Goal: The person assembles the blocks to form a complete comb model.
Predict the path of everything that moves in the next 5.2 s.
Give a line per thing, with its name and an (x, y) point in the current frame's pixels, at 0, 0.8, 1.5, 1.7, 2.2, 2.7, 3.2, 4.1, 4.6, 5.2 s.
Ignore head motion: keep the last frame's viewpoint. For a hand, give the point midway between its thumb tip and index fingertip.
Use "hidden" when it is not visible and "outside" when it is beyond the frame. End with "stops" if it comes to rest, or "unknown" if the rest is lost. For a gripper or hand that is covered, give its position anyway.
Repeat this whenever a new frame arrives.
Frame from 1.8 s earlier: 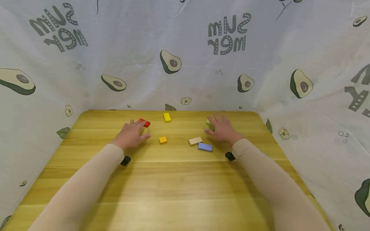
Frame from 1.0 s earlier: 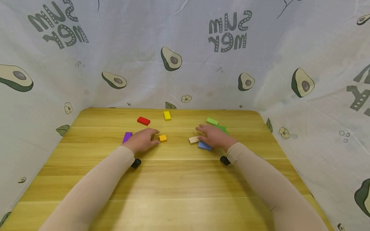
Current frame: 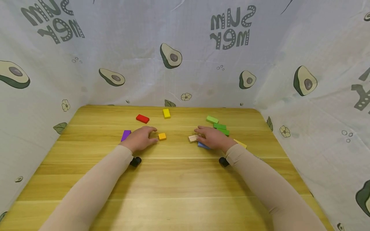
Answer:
left hand: (164, 136) (143, 135) (132, 137) stops

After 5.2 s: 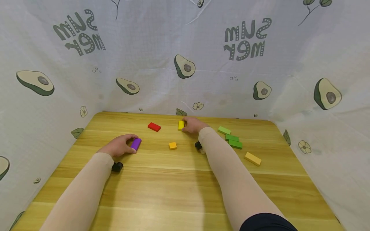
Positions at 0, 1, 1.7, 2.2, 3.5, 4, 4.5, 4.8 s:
purple rectangular block: (136, 145) (136, 145) (136, 144) (136, 145) (145, 141) (170, 134) (180, 134) (180, 135)
left hand: (143, 145) (143, 145) (143, 145) (143, 145) (151, 143) (176, 136) (186, 136) (186, 137)
right hand: (188, 125) (193, 123) (230, 130) (244, 141) (246, 149) stops

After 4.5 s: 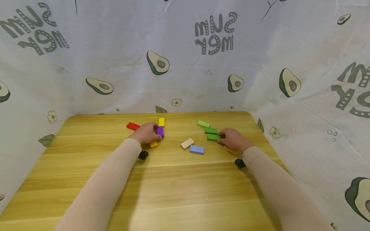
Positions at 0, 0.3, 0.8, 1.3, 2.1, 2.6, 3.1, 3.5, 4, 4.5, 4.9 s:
left hand: (166, 133) (167, 134) (167, 134) (168, 133) (168, 133) (167, 132) (156, 131) (138, 127) (138, 129) stops

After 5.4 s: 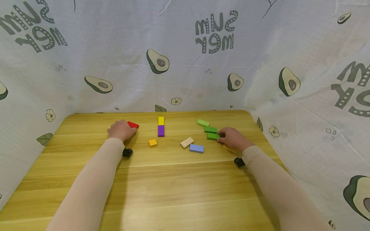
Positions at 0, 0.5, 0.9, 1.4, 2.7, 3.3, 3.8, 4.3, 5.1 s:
red rectangular block: (133, 124) (141, 123) (151, 127) (161, 137) (160, 144) (161, 143) stops
left hand: (136, 129) (146, 126) (156, 129) (166, 138) (166, 146) (166, 144) stops

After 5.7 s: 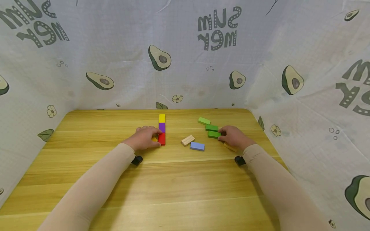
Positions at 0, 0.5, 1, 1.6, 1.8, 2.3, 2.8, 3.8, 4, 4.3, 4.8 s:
small orange square block: (154, 139) (154, 139) (153, 140) (152, 143) (152, 143) (151, 147) (156, 151) stops
left hand: (167, 140) (167, 140) (163, 142) (158, 145) (157, 145) (156, 149) (161, 154) stops

